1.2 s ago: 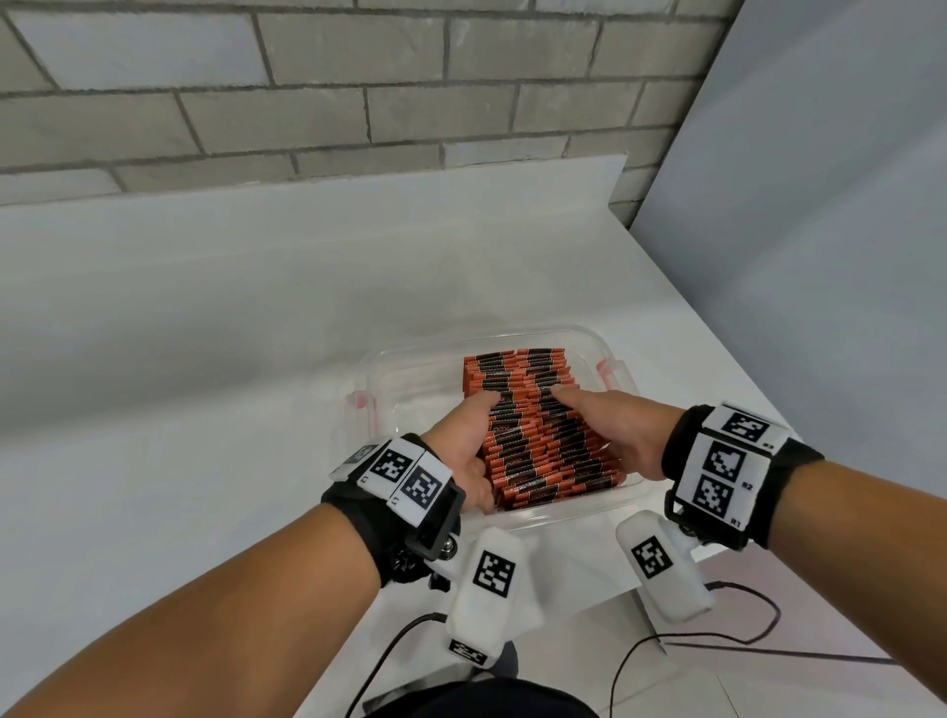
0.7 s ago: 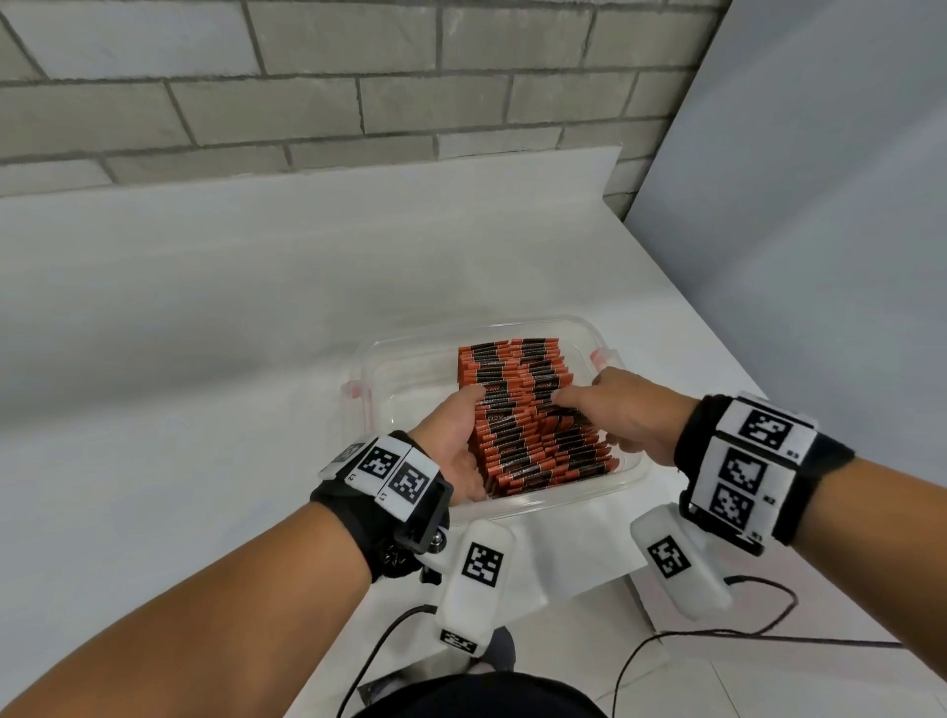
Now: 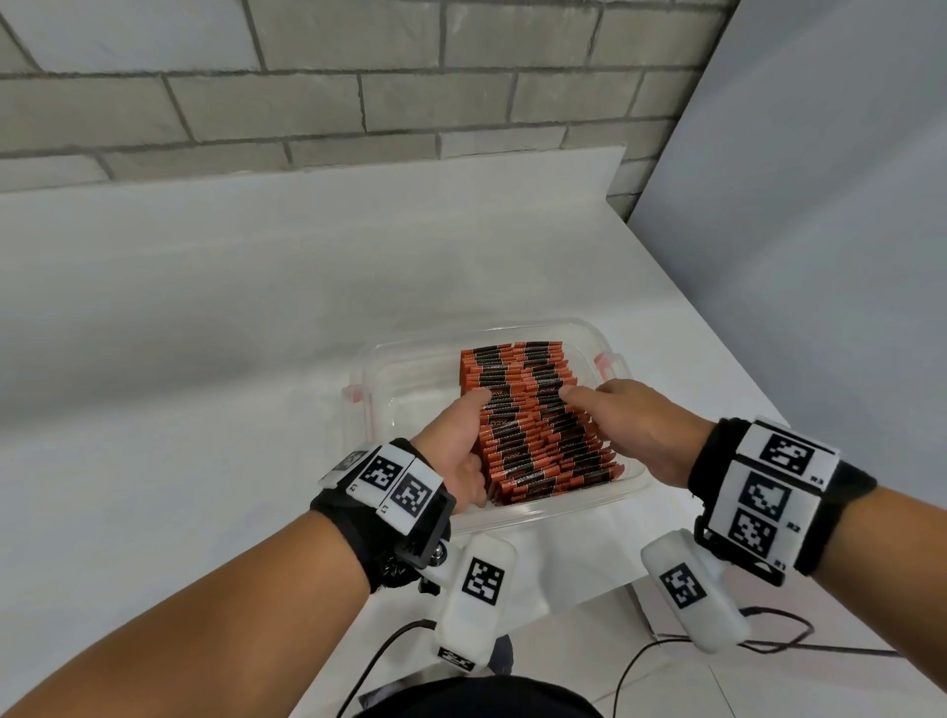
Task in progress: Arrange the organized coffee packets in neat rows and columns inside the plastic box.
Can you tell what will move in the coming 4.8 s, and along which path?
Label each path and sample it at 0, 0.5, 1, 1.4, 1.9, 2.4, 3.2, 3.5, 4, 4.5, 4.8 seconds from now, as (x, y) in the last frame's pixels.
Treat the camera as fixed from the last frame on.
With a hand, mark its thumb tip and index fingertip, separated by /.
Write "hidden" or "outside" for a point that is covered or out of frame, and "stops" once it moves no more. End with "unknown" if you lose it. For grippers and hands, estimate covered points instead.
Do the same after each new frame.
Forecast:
left hand: (515, 394)/(535, 432) (529, 395)/(550, 424) (517, 401)/(519, 441) (511, 399)/(530, 431) (509, 395)/(543, 420) (505, 389)/(538, 417) (505, 373)/(531, 409) (499, 373)/(526, 409) (461, 341)/(476, 386) (459, 330)/(451, 366) (351, 439)/(340, 448)
right hand: (559, 383)/(578, 400) (556, 397)/(555, 426) (569, 451)/(554, 474) (546, 473)/(522, 484) (541, 466)/(534, 474) (545, 417)/(540, 405) (567, 401)/(571, 401) (559, 373)/(575, 380) (553, 327)/(550, 364) (562, 319)/(564, 336) (644, 419)/(653, 419)

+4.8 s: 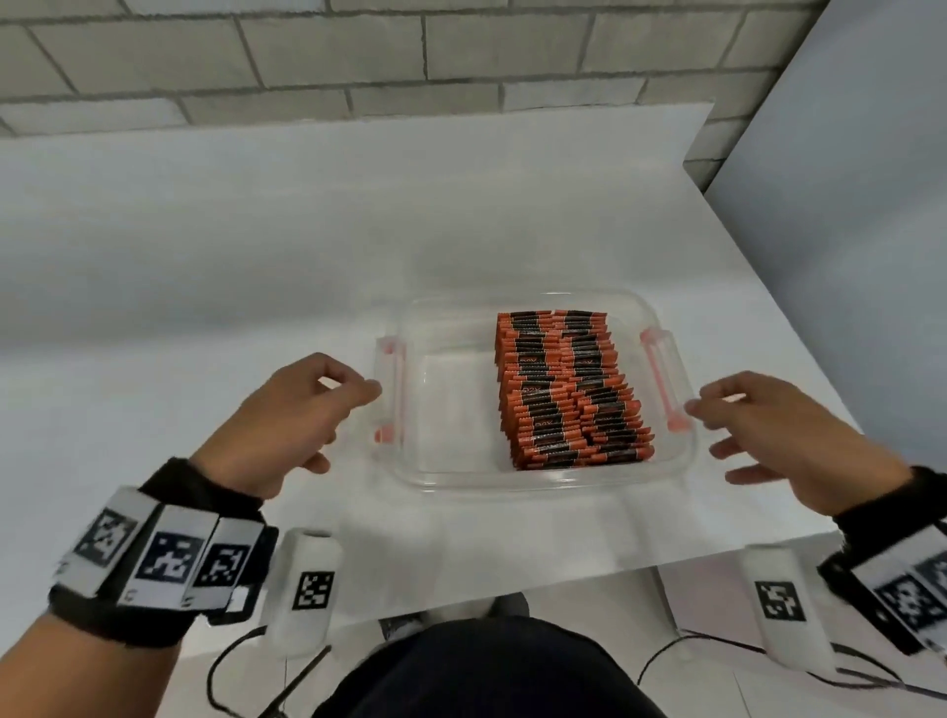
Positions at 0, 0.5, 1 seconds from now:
clear plastic box with pink latches: (530, 391) (473, 294) (445, 207)
stack of orange and black coffee packets: (568, 386) (507, 283) (470, 193)
left hand: (375, 384)/(366, 392) (357, 333)/(349, 329) (342, 235)/(335, 225)
right hand: (683, 400)/(694, 402) (603, 318)/(615, 305) (549, 220)/(556, 216)

